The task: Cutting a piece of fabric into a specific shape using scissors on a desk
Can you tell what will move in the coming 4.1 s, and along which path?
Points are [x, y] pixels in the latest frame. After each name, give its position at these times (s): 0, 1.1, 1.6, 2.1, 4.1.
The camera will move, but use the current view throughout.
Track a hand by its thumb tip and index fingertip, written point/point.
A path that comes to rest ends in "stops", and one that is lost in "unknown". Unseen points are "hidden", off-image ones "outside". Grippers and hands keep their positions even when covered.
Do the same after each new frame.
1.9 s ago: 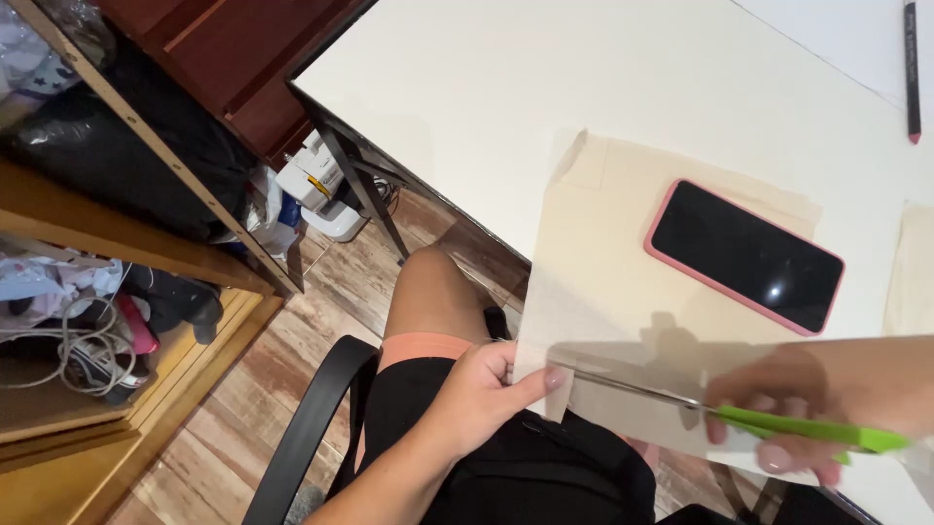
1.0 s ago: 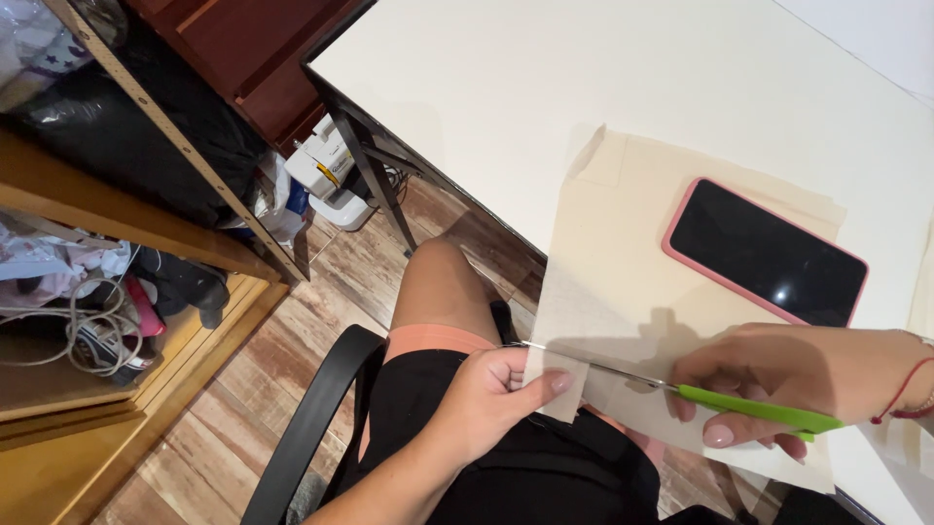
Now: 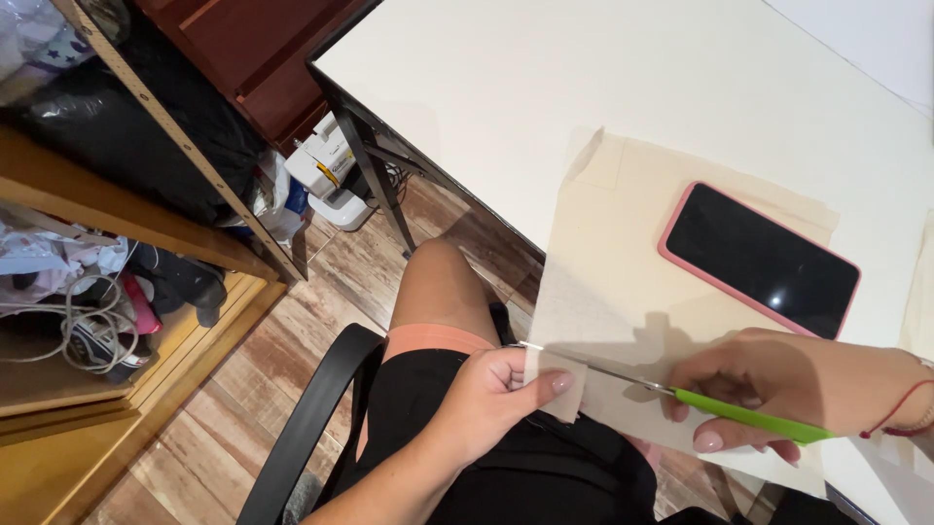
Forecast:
green-handled scissors: [668, 391] [645, 385] [615, 376] [678, 354] outside
phone in pink case: [759, 262] [759, 262] [759, 262] [759, 262] [633, 93]
squarish beige fabric piece: [679, 303] [674, 303] [670, 302] [681, 289] [666, 165]
small beige fabric scrap: [555, 386] [551, 389] [546, 390] [591, 450] hidden
left hand: [568, 377]/[576, 385] [565, 381]/[568, 394] [561, 382]/[570, 390] [602, 455]/[599, 442] [646, 147]/[664, 76]
right hand: [689, 442]/[685, 432] [661, 433]/[667, 426] [636, 429]/[632, 411] [660, 461]/[620, 351] outside

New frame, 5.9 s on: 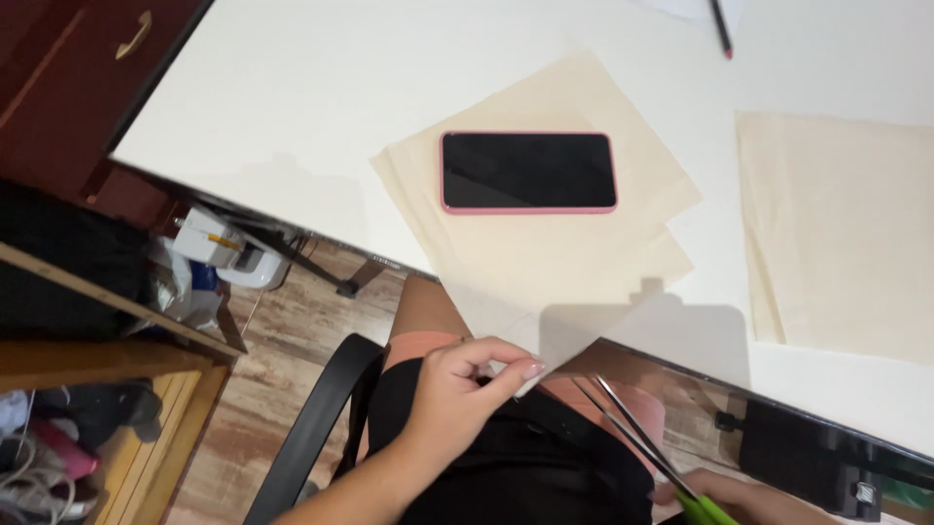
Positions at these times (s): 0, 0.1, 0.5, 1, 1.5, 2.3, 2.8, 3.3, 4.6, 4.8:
green-handled scissors: hidden [645, 470] [578, 433] [569, 420] [569, 424] [565, 426] [552, 406] [556, 405] [537, 380] [538, 372]
squarish beige fabric piece: [537, 222] [541, 225] [535, 229] [537, 230] [531, 233] [529, 234] [529, 238] stops
left hand: [537, 367]/[537, 368] [532, 375]/[523, 373] [512, 379]/[455, 323] [526, 369]/[531, 362] [524, 369]/[533, 352] [523, 371]/[531, 354] [523, 372]/[528, 371] [525, 372]/[526, 377] [520, 374]/[521, 374] [518, 371]/[522, 367]

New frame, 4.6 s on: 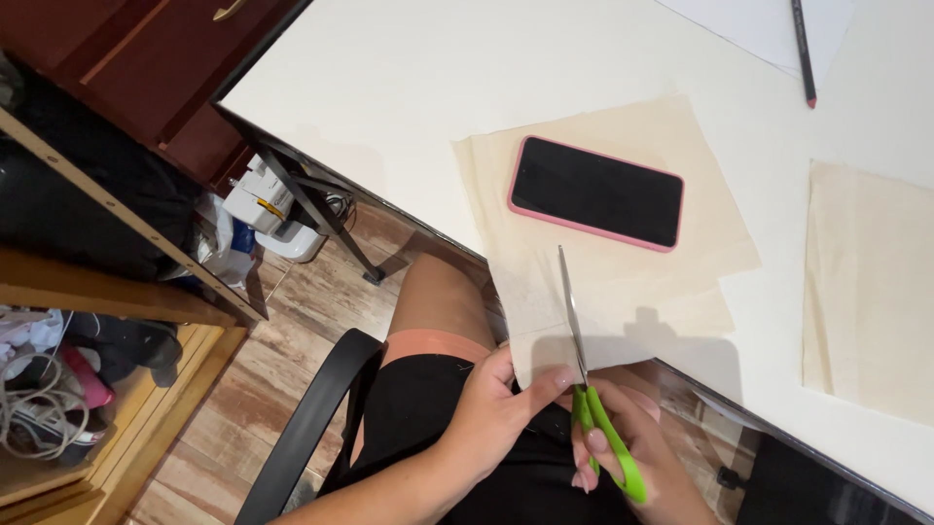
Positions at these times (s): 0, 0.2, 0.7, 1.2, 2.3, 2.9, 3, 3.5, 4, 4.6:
green-handled scissors: [585, 379] [582, 374] [671, 411] [641, 319] [628, 306] [628, 310] [627, 310] [612, 317] [603, 321] [630, 319]
small beige fabric scrap: hidden hidden [556, 361] [557, 357] [554, 365] [552, 364] [553, 364] [558, 364] [561, 364] [624, 405]
left hand: [572, 370]/[570, 371] [570, 367]/[571, 365] [575, 363]/[580, 369] [575, 366]/[576, 377] [569, 367]/[571, 377] [569, 366]/[572, 389] [569, 367]/[573, 385] [573, 369]/[576, 387] [577, 371]/[583, 374] [632, 423]/[618, 419]
right hand: [581, 431]/[553, 399] [583, 431]/[559, 397] [720, 465]/[652, 411] [701, 341]/[654, 355] [702, 317]/[647, 334] [697, 321]/[641, 329] [695, 324]/[640, 329] [683, 328]/[634, 336] [670, 334]/[630, 339] [683, 409]/[617, 327]

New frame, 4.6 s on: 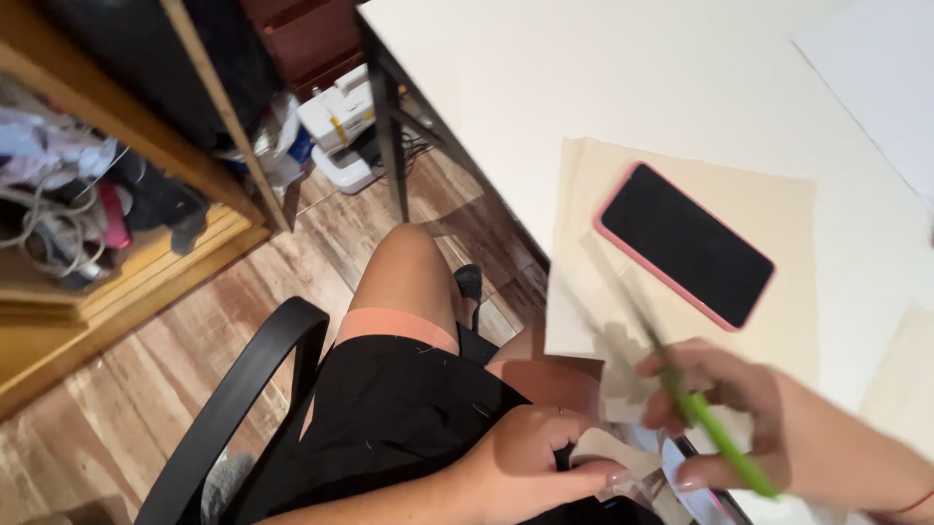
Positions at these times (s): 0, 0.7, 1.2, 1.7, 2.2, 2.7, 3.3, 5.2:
green-handled scissors: [671, 376] outside outside outside outside outside outside outside
phone in pink case: [684, 245] [684, 245] [684, 245] [708, 208] [744, 152] [623, 69] [533, 119] hidden
squarish beige fabric piece: [682, 296] [682, 296] [682, 296] [682, 296] [682, 296] [682, 296] outside outside
long beige fabric strip: [902, 386] [902, 386] [902, 386] [902, 386] [902, 386] [902, 386] [902, 386] outside
small beige fabric scrap: [616, 455] outside outside hidden hidden hidden hidden outside
left hand: [619, 475]/[603, 465] [663, 501]/[642, 521] unknown
right hand: [674, 483]/[640, 377] outside outside outside outside [817, 323]/[840, 305] outside [832, 440]/[861, 386]

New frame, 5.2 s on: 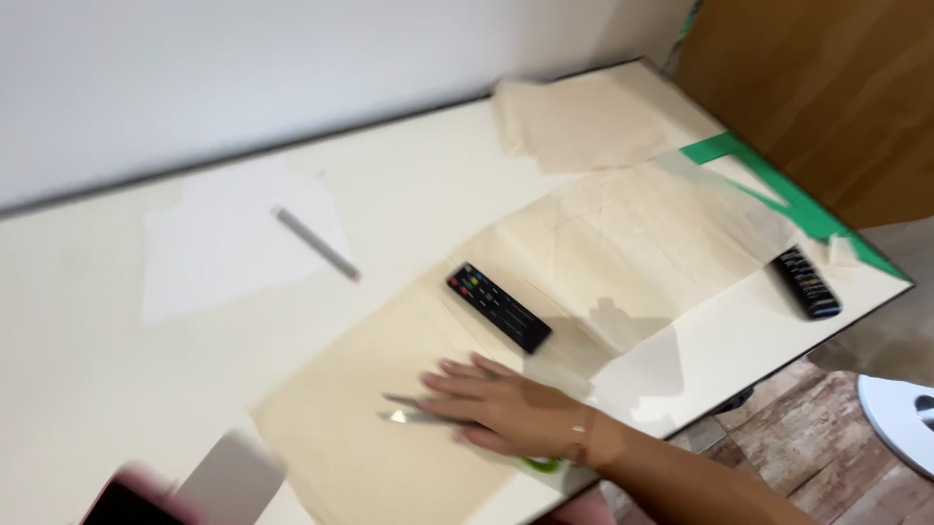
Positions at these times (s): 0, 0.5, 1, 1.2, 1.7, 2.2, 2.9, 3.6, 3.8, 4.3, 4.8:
green-handled scissors: [474, 424] outside [581, 334] [599, 338] [552, 432] [552, 432] [552, 432] [523, 515] outside outside outside
phone in pink case: hidden outside [256, 515] [230, 520] outside [167, 514] outside outside stops
long beige fabric strip: [525, 314] [445, 390] [440, 392] [429, 410] [429, 410] [429, 410] [429, 410] [429, 410] [429, 410] [368, 449] [357, 463]
black remote with colored buttons: [498, 306] [498, 306] [498, 306] [498, 306] [352, 423] [434, 305] [475, 232] stops
right hand: [454, 433]/[418, 399] [332, 500]/[274, 498] [583, 323]/[560, 297] [603, 328]/[578, 301] [397, 464]/[372, 380] [449, 335]/[423, 290] [588, 359]/[567, 327] [646, 444]/[587, 416] [575, 476]/[545, 477] [544, 485]/[522, 497] [527, 508]/[508, 520]

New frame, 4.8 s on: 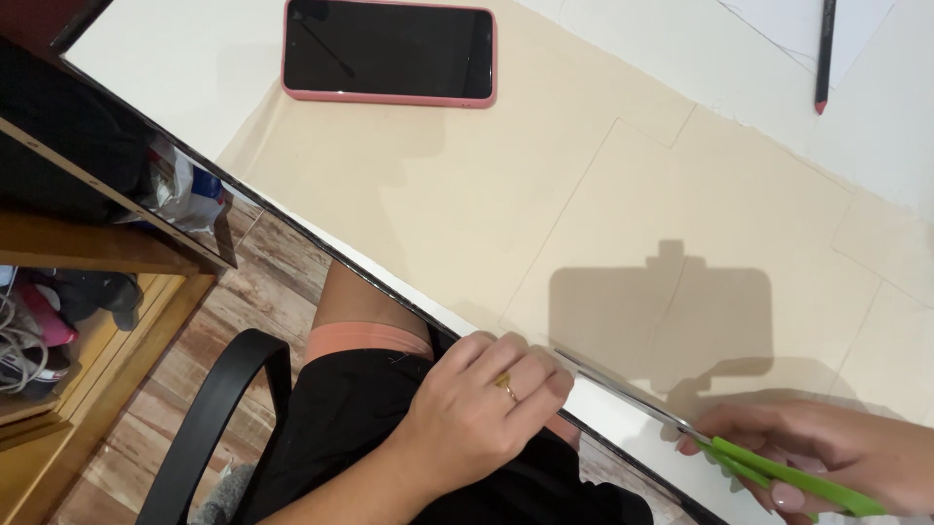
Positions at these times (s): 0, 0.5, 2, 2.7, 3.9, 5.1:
green-handled scissors: [703, 439] [663, 410] [611, 399] [585, 394] outside outside
long beige fabric strip: [657, 262] [664, 261] [666, 262] [673, 262] [665, 253] [721, 319]
left hand: [571, 399]/[559, 375] [560, 382]/[560, 387] [558, 380]/[555, 387] [558, 378]/[565, 384] [450, 268]/[484, 243] [584, 377]/[576, 367]
right hand: [752, 493]/[674, 452] [718, 484]/[653, 433] [687, 466]/[637, 397] [671, 452]/[619, 412] [889, 497]/[922, 429] outside/[545, 524]

